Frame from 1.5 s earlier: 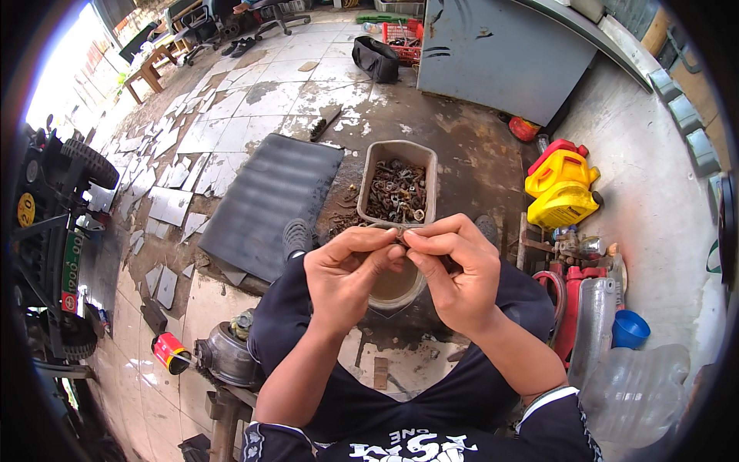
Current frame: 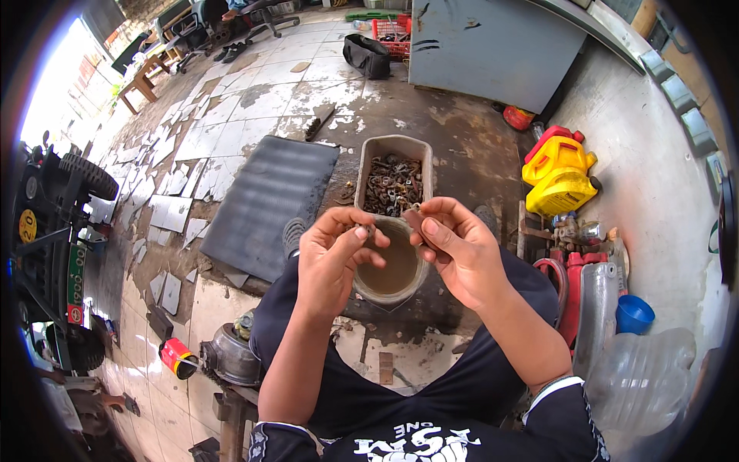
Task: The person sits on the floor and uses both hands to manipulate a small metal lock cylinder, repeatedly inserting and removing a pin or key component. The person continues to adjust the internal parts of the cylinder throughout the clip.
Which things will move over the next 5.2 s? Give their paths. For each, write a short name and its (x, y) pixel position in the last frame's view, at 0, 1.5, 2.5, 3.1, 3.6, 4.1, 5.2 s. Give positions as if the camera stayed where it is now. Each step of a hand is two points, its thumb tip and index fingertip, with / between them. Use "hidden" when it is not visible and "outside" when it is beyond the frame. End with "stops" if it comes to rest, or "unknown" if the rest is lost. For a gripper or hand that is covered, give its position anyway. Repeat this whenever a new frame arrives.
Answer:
small metal nut: (369, 231) (403, 262) (401, 253) (410, 254) (408, 249) (406, 250) (392, 230)
folded reddish-brown sandpaper: (415, 221) (401, 277) (451, 224) (438, 250) (435, 241) (432, 239) (443, 241)
left hand: (362, 227)/(368, 220) (388, 247)/(391, 264) (388, 248)/(391, 219) (405, 263)/(402, 235) (409, 260)/(405, 246) (404, 257)/(400, 245) (388, 241)/(384, 222)
right hand: (433, 220)/(423, 211) (413, 282)/(402, 253) (445, 236)/(441, 211) (430, 258)/(425, 238) (427, 249)/(422, 236) (424, 244)/(417, 238) (433, 247)/(428, 234)

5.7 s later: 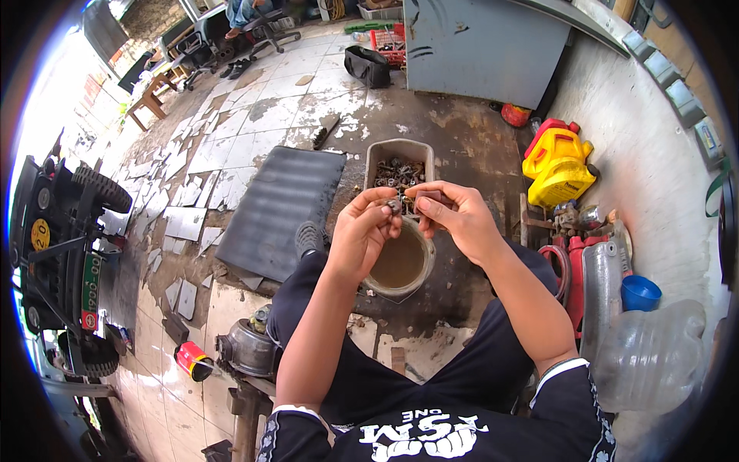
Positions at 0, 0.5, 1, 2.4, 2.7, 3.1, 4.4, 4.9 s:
folded reddish-brown sandpaper: (428, 201) (458, 189) (440, 162) (417, 201) (453, 185) (464, 205) (457, 215) (458, 214)
left hand: (385, 206)/(390, 192) (397, 209)/(399, 199) (360, 191)/(372, 173) (363, 194)/(384, 218) (404, 189)/(425, 203) (413, 184)/(433, 210) (407, 191)/(431, 221) (411, 192)/(432, 220)
right hand: (424, 201)/(412, 194) (448, 190)/(445, 181) (429, 156)/(424, 152) (390, 199)/(407, 195) (427, 174)/(440, 176) (441, 204)/(452, 198) (427, 209)/(444, 208) (427, 204)/(446, 206)

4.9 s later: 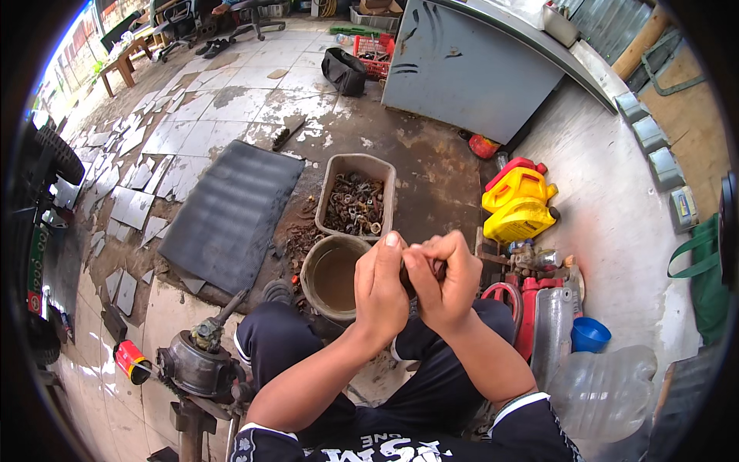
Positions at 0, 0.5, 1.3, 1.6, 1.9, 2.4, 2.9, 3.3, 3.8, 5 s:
folded reddish-brown sandpaper: (436, 268) (437, 258) (429, 261) (439, 253) (432, 264) (436, 263) (439, 256) (439, 254) (439, 264) (431, 270)
left hand: (387, 236)/(405, 267) (387, 236)/(412, 258) (384, 232)/(409, 252) (394, 233)/(399, 262) stops
right hand: (405, 253)/(423, 257) (410, 247)/(422, 253) (411, 243)/(420, 250) (415, 238)/(424, 247) (414, 244)/(423, 252) (412, 247)/(426, 256) (415, 239)/(425, 251) (413, 241)/(425, 253) (414, 248)/(426, 257) (405, 253)/(417, 261)

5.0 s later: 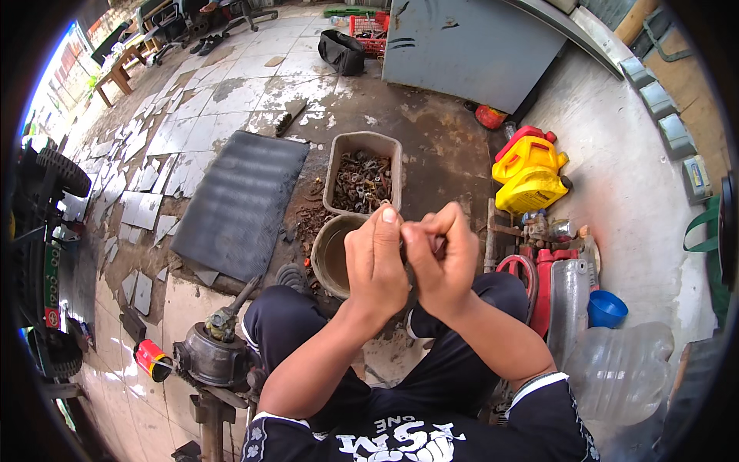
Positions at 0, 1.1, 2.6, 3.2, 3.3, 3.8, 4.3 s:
small metal nut: hidden hidden (416, 215) (413, 226) (415, 230) (421, 240) (418, 238)
folded reddish-brown sandpaper: (435, 244) (427, 250) (452, 213) (453, 227) (452, 229) (439, 229) (441, 239)
left hand: (387, 213)/(405, 240) (378, 210)/(397, 238) (393, 213)/(406, 197) (414, 246)/(413, 208) (417, 248)/(417, 211) (414, 252)/(425, 223) (413, 253)/(418, 223)
right hand: (407, 227)/(421, 235) (401, 225)/(421, 232) (441, 220)/(443, 190) (443, 234)/(453, 204) (439, 234)/(448, 212) (435, 237)/(425, 217) (435, 248)/(430, 223)

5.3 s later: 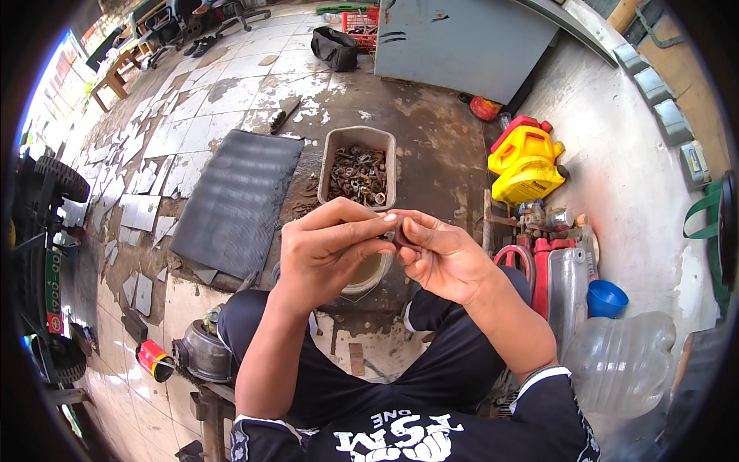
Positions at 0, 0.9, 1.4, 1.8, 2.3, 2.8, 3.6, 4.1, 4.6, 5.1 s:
small metal nut: (390, 234) (388, 201) (368, 191) (361, 203) (369, 206) (349, 191) (332, 190) (370, 210) (399, 220) (384, 207)
folded reddish-brown sandpaper: (406, 234) (430, 192) (401, 180) (394, 185) (392, 191) (379, 193) (416, 178) (404, 211) (424, 202) (409, 208)
left hand: (388, 244)/(394, 215) (381, 219)/(382, 178) (370, 219)/(366, 171) (363, 217)/(355, 174) (366, 221)/(363, 188) (351, 212)/(345, 182) (333, 198)/(333, 172) (355, 211)/(364, 185) (385, 222)/(393, 205) (373, 202)/(381, 189)
right hand: (419, 219)/(396, 211) (437, 201)/(422, 164) (401, 189)/(393, 158) (392, 193)/(378, 162) (380, 202)/(374, 168) (369, 203)/(361, 168) (402, 184)/(407, 151) (394, 227)/(398, 201) (410, 216)/(410, 196) (397, 217)/(399, 200)

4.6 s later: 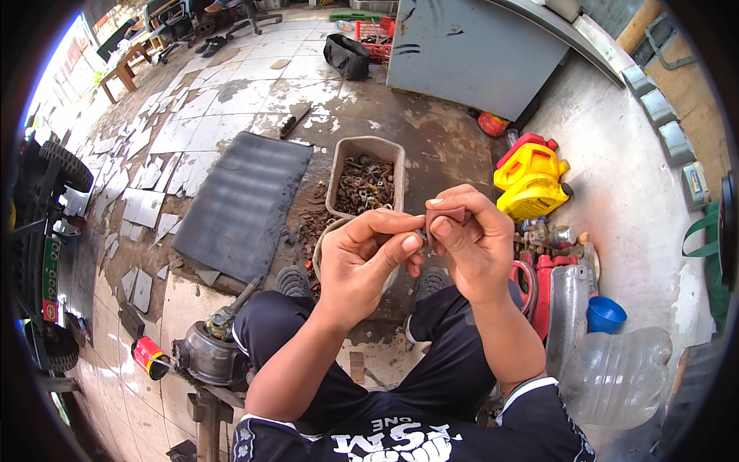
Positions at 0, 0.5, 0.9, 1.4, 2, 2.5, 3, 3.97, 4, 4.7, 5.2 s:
small metal nut: (420, 234) (406, 221) (403, 220) (406, 218) (418, 223) (400, 216) (413, 221) (405, 228) (406, 229) (403, 220) (406, 231)
folded reddish-brown sandpaper: (446, 218) (431, 223) (429, 219) (436, 215) (440, 217) (426, 222) (435, 216) (425, 229) (426, 227) (424, 221) (461, 205)
left hand: (408, 235)/(414, 219) (397, 216)/(404, 203) (397, 217)/(401, 204) (392, 214)/(404, 198) (411, 223)/(414, 211) (390, 211)/(394, 198) (406, 220)/(408, 207) (400, 222)/(399, 211) (402, 223)/(401, 212) (394, 210)/(397, 202) (388, 227)/(406, 207)
right hand: (432, 231)/(433, 212) (418, 231)/(422, 215) (416, 225)/(421, 211) (429, 221)/(426, 206) (428, 220)/(431, 210) (412, 225)/(416, 214) (420, 224)/(425, 214) (412, 233)/(416, 223) (414, 232)/(418, 223) (414, 229)/(416, 220) (460, 204)/(461, 184)

